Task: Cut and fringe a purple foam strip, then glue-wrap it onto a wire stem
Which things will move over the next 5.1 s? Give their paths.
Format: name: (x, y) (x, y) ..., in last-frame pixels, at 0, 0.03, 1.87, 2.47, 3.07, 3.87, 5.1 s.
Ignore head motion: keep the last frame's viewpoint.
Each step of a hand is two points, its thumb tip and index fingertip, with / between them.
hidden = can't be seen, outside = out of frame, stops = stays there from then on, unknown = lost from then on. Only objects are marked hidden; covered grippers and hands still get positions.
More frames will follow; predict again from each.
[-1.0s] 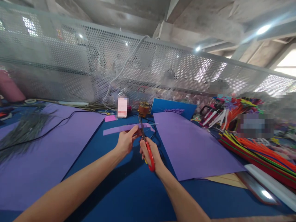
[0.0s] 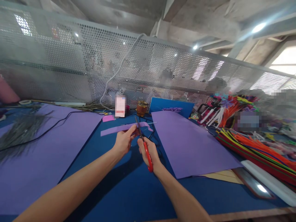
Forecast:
right hand: (137, 139)/(139, 147) (137, 139)/(139, 147) (133, 144)/(135, 141) (136, 139)/(138, 146) (137, 138)/(137, 146) (139, 138)/(138, 146) unknown

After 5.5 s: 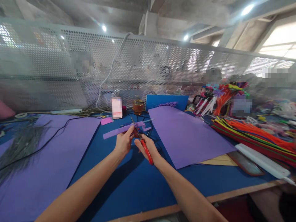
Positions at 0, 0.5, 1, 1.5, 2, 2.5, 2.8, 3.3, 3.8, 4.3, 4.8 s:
right hand: (134, 141)/(134, 140) (136, 137)/(138, 144) (136, 137)/(140, 144) (135, 140)/(136, 144) (138, 138)/(137, 143) (137, 137)/(137, 143) (137, 139)/(136, 141) (134, 142)/(136, 143) (137, 138)/(140, 146) (136, 138)/(139, 146) (136, 138)/(138, 145)

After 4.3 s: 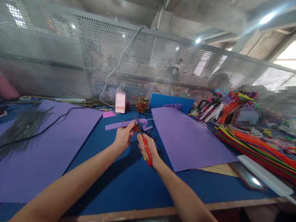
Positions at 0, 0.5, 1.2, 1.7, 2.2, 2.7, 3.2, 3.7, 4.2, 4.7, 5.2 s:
right hand: (137, 134)/(138, 142) (137, 134)/(137, 142) (132, 142)/(134, 136) (135, 138)/(135, 134) (138, 134)/(140, 143) (138, 134)/(138, 142) (135, 137)/(135, 137) (134, 138)/(134, 136) (135, 137)/(136, 141) (137, 134)/(137, 142) (137, 134)/(139, 143)

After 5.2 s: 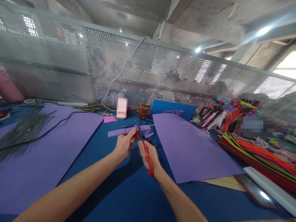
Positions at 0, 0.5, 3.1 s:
right hand: (138, 141)/(140, 151) (138, 141)/(140, 151) (140, 142)/(136, 144)

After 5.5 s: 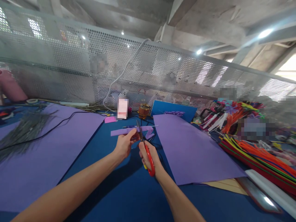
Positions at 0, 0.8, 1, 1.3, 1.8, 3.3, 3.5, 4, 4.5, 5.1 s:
right hand: (139, 142)/(138, 148) (136, 146)/(135, 142) (136, 146)/(135, 142) (135, 147)/(136, 144) (137, 145)/(138, 147) (139, 142)/(140, 150) (138, 142)/(139, 150) (135, 148)/(136, 144) (136, 145)/(135, 142) (137, 142)/(139, 150)

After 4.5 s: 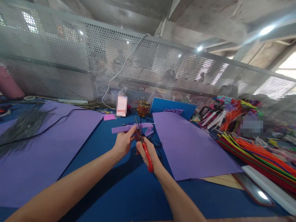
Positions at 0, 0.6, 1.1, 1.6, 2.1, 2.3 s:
right hand: (135, 142)/(135, 139) (136, 139)/(138, 146) (136, 140)/(138, 147) (138, 139)/(137, 144) (134, 144)/(134, 141) (134, 144)/(135, 141)

